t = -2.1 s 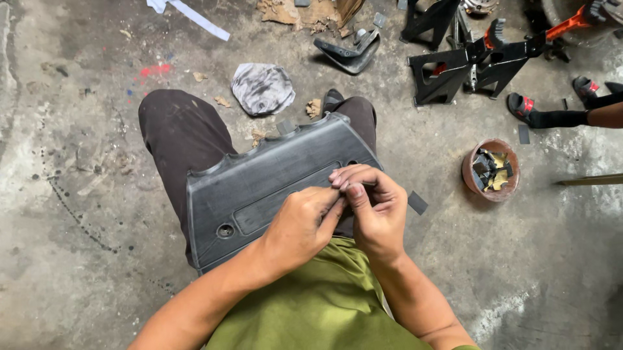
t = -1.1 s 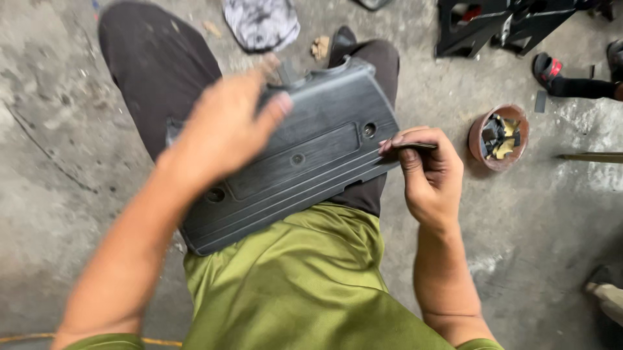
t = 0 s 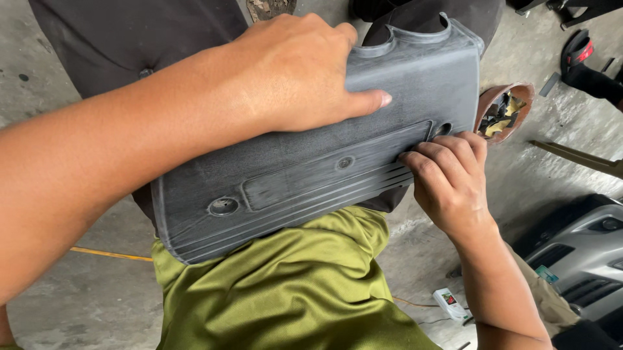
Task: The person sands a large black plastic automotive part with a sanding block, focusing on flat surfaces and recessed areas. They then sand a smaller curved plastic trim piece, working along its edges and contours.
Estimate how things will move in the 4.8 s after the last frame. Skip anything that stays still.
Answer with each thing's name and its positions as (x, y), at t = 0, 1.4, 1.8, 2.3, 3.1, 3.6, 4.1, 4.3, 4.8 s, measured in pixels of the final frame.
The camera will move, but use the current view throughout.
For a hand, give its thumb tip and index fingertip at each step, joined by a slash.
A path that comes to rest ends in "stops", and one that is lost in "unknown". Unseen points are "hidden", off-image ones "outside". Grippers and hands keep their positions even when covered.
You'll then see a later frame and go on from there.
dark gray plastic engine cover: (326, 146) (315, 144) (313, 143) (311, 141) (301, 139) (283, 145) (297, 156) (340, 183) hidden
folded gray sandpaper sheet: (419, 153) (452, 148) (450, 150) (452, 146) (440, 153) (321, 178) (322, 191) (425, 197) (580, 238)
left hand: (381, 102)/(334, 52) (381, 100)/(339, 40) (381, 100)/(334, 46) (381, 98)/(333, 48) (381, 94)/(330, 53) (382, 88)/(325, 69) (379, 93)/(329, 54) (383, 88)/(337, 28) unknown
right hand: (417, 164)/(408, 156) (402, 167)/(391, 158) (402, 165)/(391, 159) (404, 169)/(391, 158) (385, 169)/(372, 159) (302, 194)/(278, 180) (286, 210)/(261, 191) (415, 193)/(411, 180) (589, 236)/(568, 222)

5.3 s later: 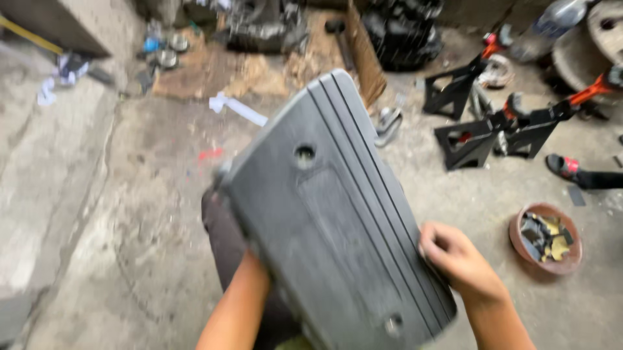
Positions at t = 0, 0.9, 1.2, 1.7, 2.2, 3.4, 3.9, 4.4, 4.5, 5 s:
dark gray plastic engine cover: (336, 228) (314, 291) (310, 322) (319, 323) (321, 329) (323, 313) (323, 311) (322, 314) stops
folded gray sandpaper sheet: (426, 248) (387, 242) (368, 284) (379, 292) (365, 292) (323, 302) (333, 308) (324, 315) (320, 318) (324, 314)
left hand: (219, 208)/(282, 179) (235, 324)/(250, 277) outside/(242, 329) outside/(266, 347) outside/(270, 349) outside/(282, 329) outside/(288, 327) outside/(292, 335) outside/(288, 336) outside/(288, 342)
right hand: (425, 246)/(432, 253) (377, 249)/(380, 248) (376, 285)/(370, 275) (387, 294)/(373, 281) (372, 290)/(362, 281) (328, 305)/(317, 289) (341, 325)/(316, 300) (333, 321)/(316, 303) (333, 327)/(314, 307) (355, 339)/(306, 307)

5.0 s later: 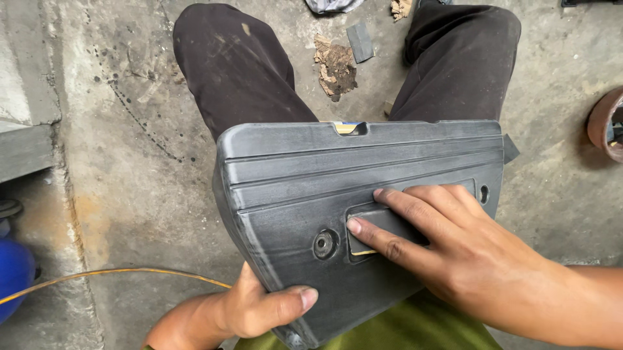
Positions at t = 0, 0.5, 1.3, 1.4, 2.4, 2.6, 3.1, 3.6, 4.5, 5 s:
dark gray plastic engine cover: (365, 216) (368, 219) (370, 231) (370, 233) (368, 236) (364, 234) (374, 239) (382, 233) (387, 222) (369, 179)
folded gray sandpaper sheet: (380, 229) (378, 231) (368, 256) (367, 256) (362, 238) (357, 238) (370, 242) (380, 251) (472, 257) (516, 274)
left hand: (301, 296)/(321, 239) (295, 301)/(316, 242) (279, 313)/(301, 248) (278, 314)/(298, 247) (271, 317)/(292, 241) (269, 312)/(295, 243) (277, 323)/(301, 251) (286, 317)/(313, 247) (256, 302)/(296, 234) (256, 274)/(267, 197)
right hand: (416, 264)/(357, 222) (412, 247)/(357, 236) (405, 269)/(353, 249) (407, 268)/(355, 250) (396, 252)/(350, 234) (394, 250)/(347, 231) (408, 253)/(358, 237) (411, 262)/(364, 252) (458, 277)/(449, 253) (516, 273)/(540, 266)

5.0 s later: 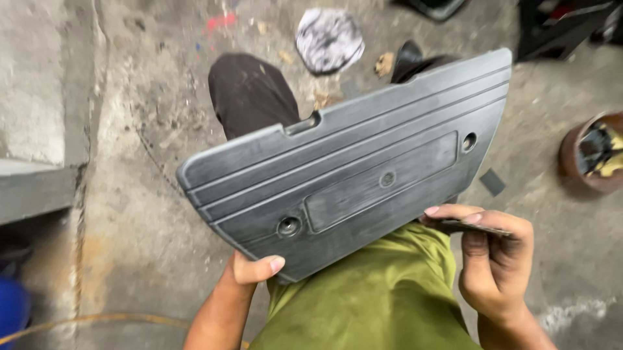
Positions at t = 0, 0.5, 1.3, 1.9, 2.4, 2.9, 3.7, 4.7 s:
dark gray plastic engine cover: (360, 180) (350, 86) outside (487, 71) (559, 167) (404, 147) (431, 130) (416, 138)
folded gray sandpaper sheet: (470, 227) hidden hidden outside outside (605, 45) (534, 105) (502, 165)
left hand: (273, 262)/(281, 198) (231, 210)/(196, 117) (214, 215)/(144, 138) (280, 218)/(315, 136) (285, 227)/(306, 124) (416, 179)/(449, 79) (426, 69)/(400, 48) (405, 91)/(386, 78)
right hand: (472, 228)/(483, 216) outside/(606, 333) outside outside outside outside/(617, 8) (577, 81)/(557, 77) (501, 155)/(498, 144)

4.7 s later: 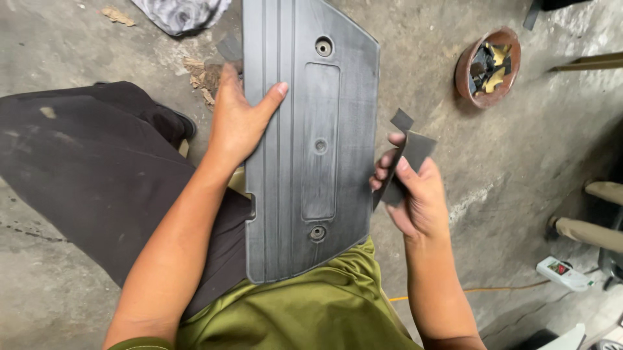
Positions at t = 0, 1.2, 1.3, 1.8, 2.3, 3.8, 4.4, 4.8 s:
dark gray plastic engine cover: (311, 141) (312, 142) (311, 140) (308, 142) (309, 143) outside outside (396, 280)
folded gray sandpaper sheet: (406, 168) hidden hidden hidden (348, 25) outside outside outside
left hand: (283, 85)/(255, 62) (280, 88)/(252, 65) (281, 87)/(246, 62) (277, 89)/(242, 65) (280, 90)/(257, 65) outside outside (304, 349)/(320, 346)
right hand: (404, 159)/(399, 140) (334, 106)/(365, 56) (327, 168)/(354, 116) (329, 125)/(360, 74) (341, 25)/(354, 4) outside unknown

